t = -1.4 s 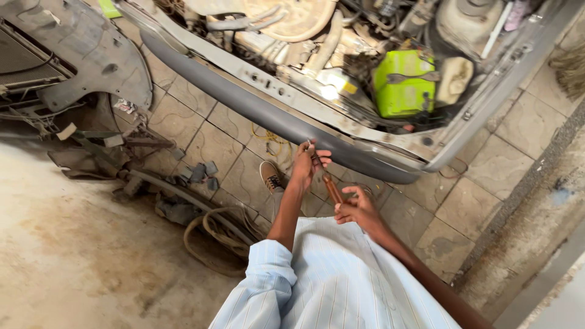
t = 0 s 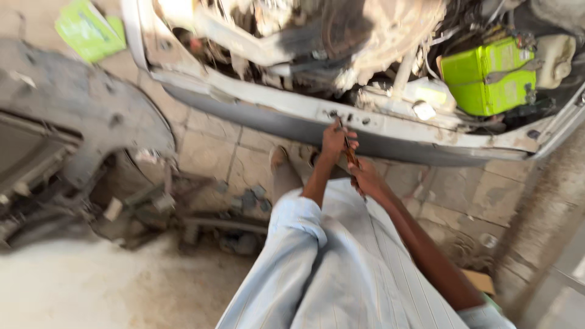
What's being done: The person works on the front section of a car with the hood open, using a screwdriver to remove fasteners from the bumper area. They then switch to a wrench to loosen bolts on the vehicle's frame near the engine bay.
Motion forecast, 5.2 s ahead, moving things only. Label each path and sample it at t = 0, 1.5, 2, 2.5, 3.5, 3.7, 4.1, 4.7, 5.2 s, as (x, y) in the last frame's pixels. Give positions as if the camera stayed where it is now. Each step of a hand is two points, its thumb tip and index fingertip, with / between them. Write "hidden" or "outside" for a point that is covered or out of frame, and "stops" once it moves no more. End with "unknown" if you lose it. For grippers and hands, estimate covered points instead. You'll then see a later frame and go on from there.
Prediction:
screwdriver with amber handle: (350, 155) (343, 155) (343, 155) (348, 147) (361, 128) (355, 123) (351, 118) (356, 127) (359, 133)
left hand: (343, 128)/(342, 118) (342, 131)/(337, 118) (343, 131)/(337, 118) (343, 125)/(336, 119) (367, 127)/(373, 136) (361, 130)/(371, 130) (356, 125)/(372, 126) (356, 115)/(354, 116) (356, 114)/(354, 116)
right hand: (351, 164)/(351, 170) (344, 169)/(342, 168) (344, 171)/(344, 166) (354, 155)/(350, 163) (362, 135)/(365, 141) (358, 137)/(367, 137) (354, 136)/(360, 126) (359, 144)/(355, 122) (358, 131)/(361, 137)

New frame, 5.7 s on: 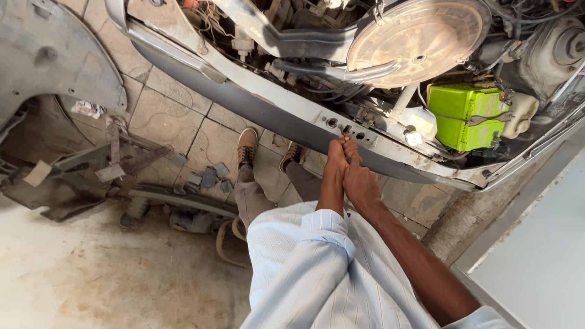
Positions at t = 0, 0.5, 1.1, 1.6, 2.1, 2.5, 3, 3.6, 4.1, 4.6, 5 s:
right hand: (344, 164)/(355, 158) (357, 156)/(355, 154) (351, 157)/(348, 166) (350, 162)/(354, 157) (358, 161)/(353, 161) (351, 158)/(356, 162) (355, 161)/(359, 149) (353, 160)/(348, 156) (363, 161)/(367, 172) (349, 165)/(355, 153) (349, 162)/(350, 152)

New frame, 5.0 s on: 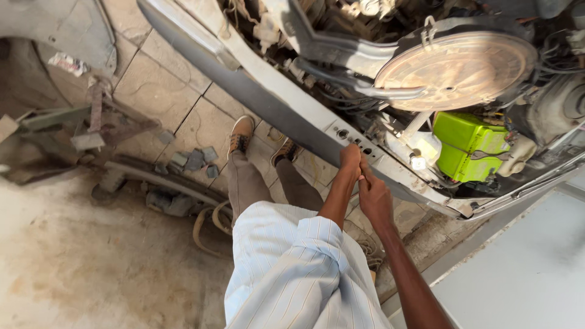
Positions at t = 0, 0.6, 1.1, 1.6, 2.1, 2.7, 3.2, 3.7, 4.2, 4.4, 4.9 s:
screwdriver with amber handle: (360, 170) (357, 175) (335, 179) (332, 181) (328, 172) (323, 163) (326, 164) (332, 149) (336, 151) (323, 131) (325, 194)
left hand: (354, 150)/(356, 155) (352, 142)/(360, 147) (336, 143)/(345, 150) (336, 147)/(345, 154) (321, 136)/(328, 150) (323, 141)/(323, 144) (323, 139)/(326, 143) (326, 140)/(326, 140) (335, 149)/(329, 149) (336, 150)/(332, 151) (324, 155)/(327, 170)
right hand: (362, 180)/(363, 168) (361, 187)/(362, 174) (341, 192)/(342, 178) (338, 195)/(340, 182) (344, 179)/(338, 174) (344, 171)/(338, 168) (344, 167)/(343, 169) (345, 162)/(336, 167) (333, 176)/(342, 167) (322, 160)/(329, 156) (336, 206)/(331, 195)

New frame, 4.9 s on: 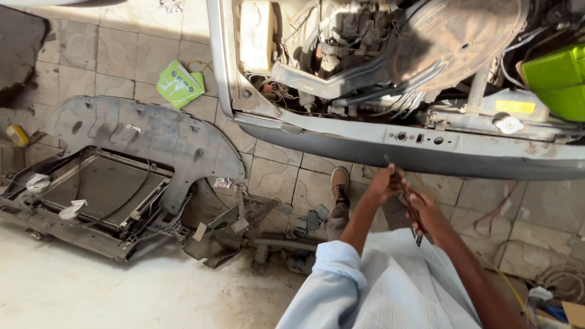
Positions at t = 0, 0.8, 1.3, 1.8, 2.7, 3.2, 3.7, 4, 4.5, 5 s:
screwdriver with amber handle: (405, 194) (344, 198) (267, 175) (258, 148) (254, 118) (251, 119) (250, 111) (254, 113) (251, 107) hidden
left hand: (390, 163)/(399, 174) (317, 178)/(328, 180) (267, 158)/(278, 157) (260, 124)/(268, 127) (257, 104)/(266, 103) (259, 103)/(267, 103) (257, 97)/(266, 104) (267, 102)/(271, 116) (265, 107)/(266, 112) (263, 98)/(265, 101)
right hand: (412, 196)/(409, 191) (349, 220)/(350, 201) (252, 205)/(269, 183) (242, 155)/(254, 151) (238, 131)/(253, 123) (233, 126)/(245, 122) (247, 109)/(243, 110) (246, 101)/(242, 104) (234, 92)/(243, 101) (239, 101)/(251, 95)

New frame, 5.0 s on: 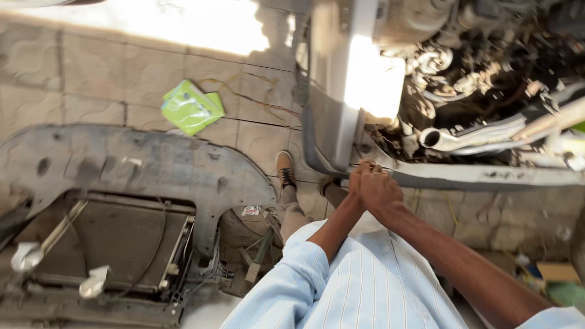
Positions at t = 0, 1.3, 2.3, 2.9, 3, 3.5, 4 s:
screwdriver with amber handle: hidden (367, 172) hidden (353, 153) (354, 153) (363, 156) (372, 158)
left hand: (361, 156)/(371, 162) (355, 151)/(362, 159) (353, 149)/(361, 154) (346, 145)/(355, 138) (348, 145)/(358, 142) (353, 152)/(370, 152) (360, 149)/(370, 153)
right hand: (364, 173)/(369, 163) (372, 186)/(378, 177) (376, 189)/(372, 169) (363, 167)/(379, 157) (366, 172)/(374, 162) (382, 186)/(376, 173) (386, 173)/(391, 171)

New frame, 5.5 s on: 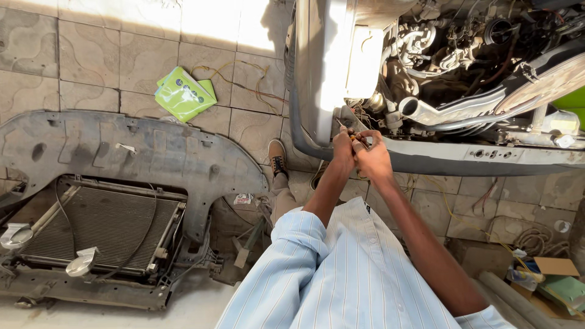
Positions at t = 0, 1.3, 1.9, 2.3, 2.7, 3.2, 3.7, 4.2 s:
screwdriver with amber handle: (353, 137) (346, 142) (345, 142) (347, 141) (347, 142) (351, 149) (352, 141) (353, 155)
left hand: (342, 126)/(351, 133) (341, 125)/(341, 135) (337, 125)/(343, 131) (334, 127)/(341, 132) stops
right hand: (355, 143)/(362, 138) (348, 155)/(355, 143) (344, 152)/(354, 148) (348, 146)/(354, 148) (352, 154)/(349, 146) (356, 145)/(358, 149) (350, 152)/(356, 146) (356, 150)/(353, 154)

